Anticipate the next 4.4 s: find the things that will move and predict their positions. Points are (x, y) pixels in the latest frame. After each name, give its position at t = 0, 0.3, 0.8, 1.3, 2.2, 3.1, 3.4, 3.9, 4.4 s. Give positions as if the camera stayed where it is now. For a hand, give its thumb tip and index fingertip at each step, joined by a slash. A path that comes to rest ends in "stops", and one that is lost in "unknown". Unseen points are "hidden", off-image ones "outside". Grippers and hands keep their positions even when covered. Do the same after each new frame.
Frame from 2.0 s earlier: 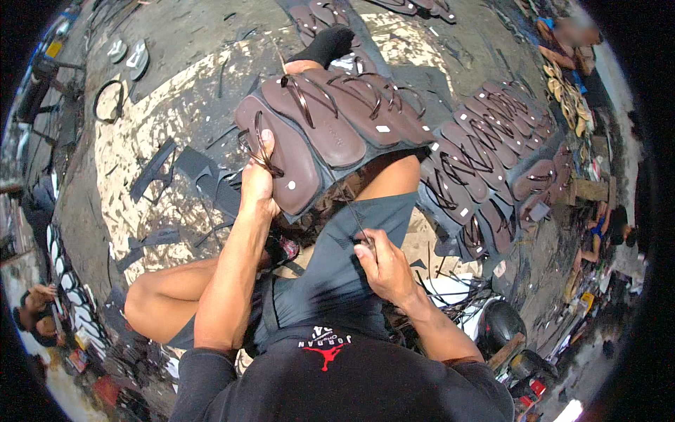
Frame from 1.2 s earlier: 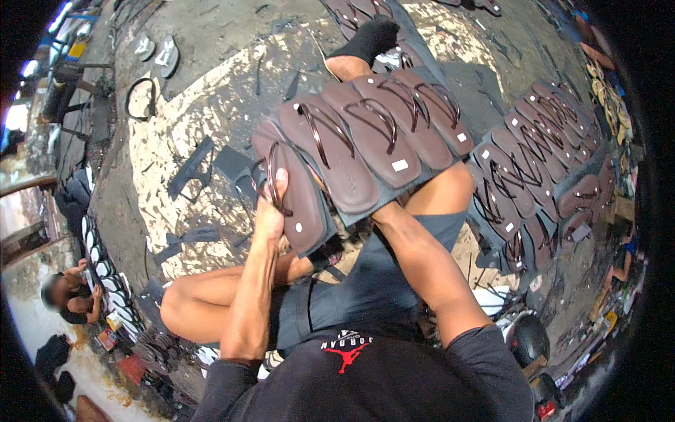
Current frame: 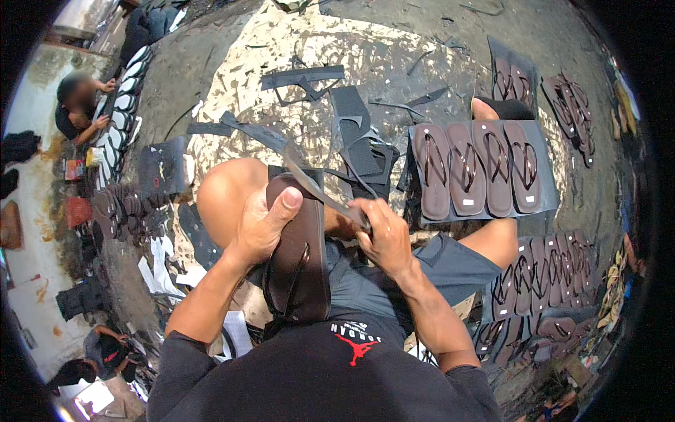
long knife with wooden handle: (329, 200) (296, 201) (291, 225) (356, 151) (267, 143) (351, 221) (309, 204) (256, 143) (337, 233)
brown flip-flop with round sticker: (296, 251) (299, 258) (320, 275) (284, 117) (275, 163) (286, 230) (297, 252) (297, 250) (316, 271)
left hand: (294, 188)/(309, 198) (313, 220)/(323, 211) (358, 250)/(358, 244) (221, 196)/(275, 131) (277, 169)/(284, 154) (248, 164)/(275, 163) (265, 191)/(272, 177) (282, 212)/(280, 182) (324, 264)/(319, 235)
right hand: (359, 228)/(356, 204) (357, 227)/(356, 202) (371, 227)/(336, 201) (407, 198)/(405, 150) (312, 184)/(307, 154) (334, 236)/(341, 210) (339, 229)/(336, 209) (306, 190)/(302, 163) (392, 251)/(388, 231)

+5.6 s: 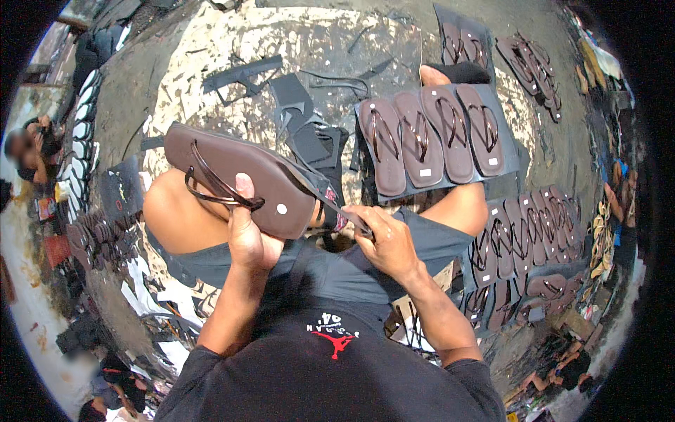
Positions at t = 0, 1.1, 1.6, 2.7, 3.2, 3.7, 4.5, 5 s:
long knife with wooden handle: (322, 197) (518, 135) (387, 177) hidden hidden (279, 92) (193, 196) (249, 225)
brown flip-flop with round sticker: (382, 146) (384, 144) (347, 144) (348, 139) (339, 145) (239, 186) (206, 270) (207, 283)
brown flip-flop with rectangular sticker: (418, 139) (418, 139) (388, 131) (398, 126) (351, 136) stops
brown flip-flop with round sticker: (449, 133) (449, 133) (421, 125) (423, 127) (398, 133) stops
dark rubber sheet with brown flip-flops attached: (436, 138) (436, 138) (405, 133) (411, 133) stops
left hand: (232, 181)/(259, 169) (393, 161)/(384, 163) (341, 145)/(351, 153) (343, 141)/(355, 147) (328, 150)/(345, 162) (197, 183)/(227, 173) (182, 224)/(196, 189) (221, 263)/(244, 220)
right hand: (350, 233)/(346, 205) (487, 158)/(487, 149) (395, 207)/(398, 198) (360, 184)/(364, 170) (356, 138)/(362, 136) (261, 165)/(269, 150) (255, 214)/(242, 190) (329, 239)/(316, 212)

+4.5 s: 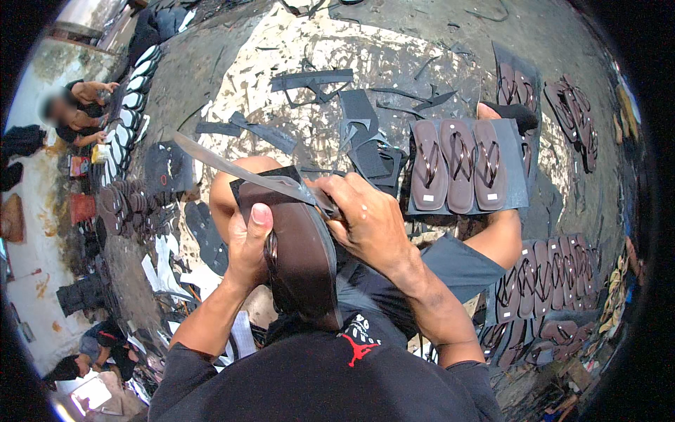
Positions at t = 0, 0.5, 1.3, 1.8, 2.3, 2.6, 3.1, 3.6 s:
long knife with wooden handle: (269, 183) (321, 221) (350, 179) (365, 156) (330, 180) (324, 187) (276, 147) (326, 65)
brown flip-flop with round sticker: (295, 253) (313, 269) (357, 280) (302, 169) (304, 183) (303, 191) (297, 182) (321, 196)
left hand: (260, 206)/(273, 177) (300, 250)/(320, 216) (322, 267)/(362, 242) (296, 175)/(318, 160) (302, 201)/(324, 192) (304, 222)/(324, 210) (292, 208)/(315, 201) (312, 239)/(315, 209)
right hand: (327, 212)/(321, 187) (394, 247)/(390, 220) (417, 237)/(372, 195) (374, 235)/(379, 209) (361, 225)/(366, 201) (359, 221)/(357, 201) (317, 176)/(318, 159) (316, 124)/(317, 124)

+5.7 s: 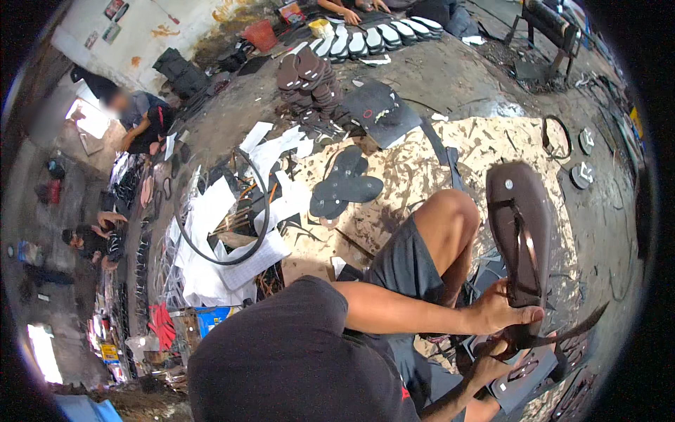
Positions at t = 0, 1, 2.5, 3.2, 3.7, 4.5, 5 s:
long knife with wooden handle: (554, 338) (551, 420) hidden hidden (536, 244) (462, 269) (487, 265)
brown flip-flop with round sticker: (520, 243) (574, 378) hidden hidden hidden hidden hidden
brown flip-flop with rectangular sticker: (499, 325) (499, 325) (491, 274) (484, 280) (480, 280) (453, 310) (457, 328)
brown flip-flop with round sticker: (510, 345) (510, 345) (506, 292) stops
dark rubber sheet with brown flip-flops attached: (522, 378) (522, 378) (517, 302) stops
left hand: (540, 316)/(526, 319) (483, 313)/(477, 313) (497, 272)/(487, 285) (493, 271)/(479, 279) (503, 251)/(492, 258) (468, 311)/(460, 307) (474, 302)/(455, 307)
right hand: (506, 340)/(516, 335) (553, 404)/(545, 399) (484, 312)/(493, 301) (518, 241)/(511, 249) (492, 282)/(503, 273) (476, 328)/(488, 306) (500, 344)/(518, 307)

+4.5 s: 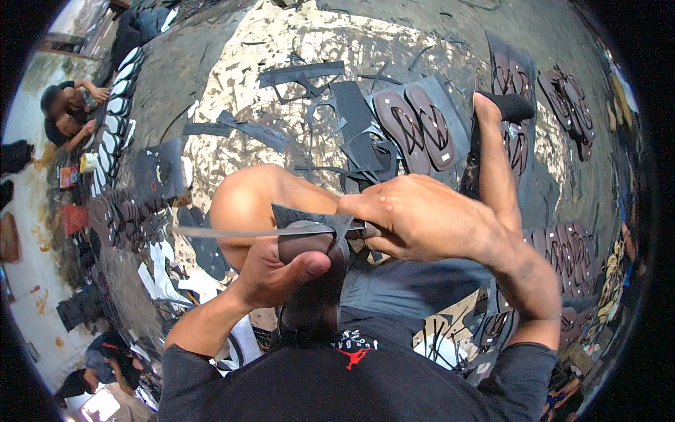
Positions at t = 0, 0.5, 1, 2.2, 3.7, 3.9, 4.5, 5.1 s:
long knife with wooden handle: (285, 231) (309, 186) (329, 149) (300, 34) (346, 217) (322, 232) (340, 210) (355, 192)
brown flip-flop with rectangular sticker: (311, 280) (350, 267) (280, 151) (302, 178) (319, 262) (334, 270) (358, 268) (299, 178)
left hand: (324, 264)/(331, 250) (314, 255)/(344, 234) (285, 157)/(303, 145) (320, 206)/(320, 191) (334, 247)/(327, 223) (354, 267)/(348, 243) (291, 244)/(338, 213) (293, 178)/(319, 165)
right hand: (372, 240)/(354, 214) (415, 221)/(381, 177) (356, 220)/(357, 192) (295, 76)/(301, 73) (401, 243)/(392, 218) (397, 248)/(386, 225) (416, 249)/(380, 203) (385, 235)/(385, 206)

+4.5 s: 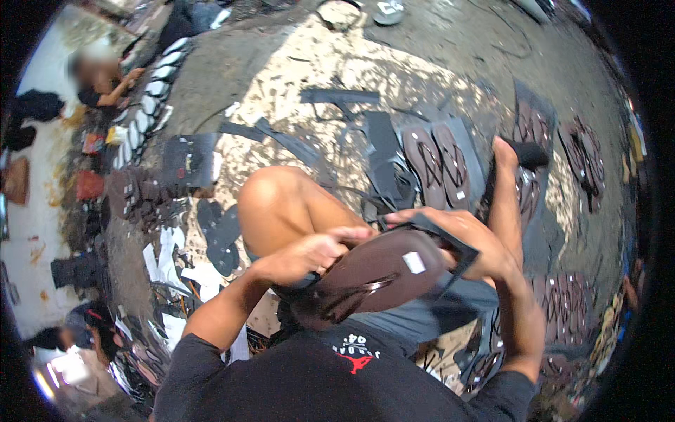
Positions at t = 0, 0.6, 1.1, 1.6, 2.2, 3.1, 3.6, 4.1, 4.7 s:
long knife with wooden handle: (359, 226) (374, 212) (385, 152) (433, 163) (471, 174) hidden hidden (446, 124) (382, 248)
brown flip-flop with rectangular sticker: (369, 276) (328, 190) (327, 182) hidden hidden hidden hidden hidden hidden
brown flip-flop with round sticker: (424, 167) (424, 167) (424, 167) (424, 167) (404, 157) (425, 176) (422, 171) (399, 188) (363, 254)
dark rubber sheet with brown flip-flops attached: (443, 164) (443, 164) (443, 164) (443, 164) (427, 155) (451, 180) stops
left hand: (317, 241)/(357, 228) (324, 188)/(347, 182) (324, 188)/(346, 185) (423, 189)/(413, 189) (417, 164)/(411, 170) (432, 175)/(438, 188) (423, 167)/(428, 190) (393, 214)/(392, 212) (352, 178)/(360, 186)
right hand: (425, 265)/(398, 222) (395, 257)/(400, 229) (371, 191)/(363, 193) (482, 146)/(481, 143) (464, 181)/(465, 175) (439, 225)/(446, 223) (436, 159)/(440, 154) (429, 149)/(419, 157) (393, 275)/(403, 256)

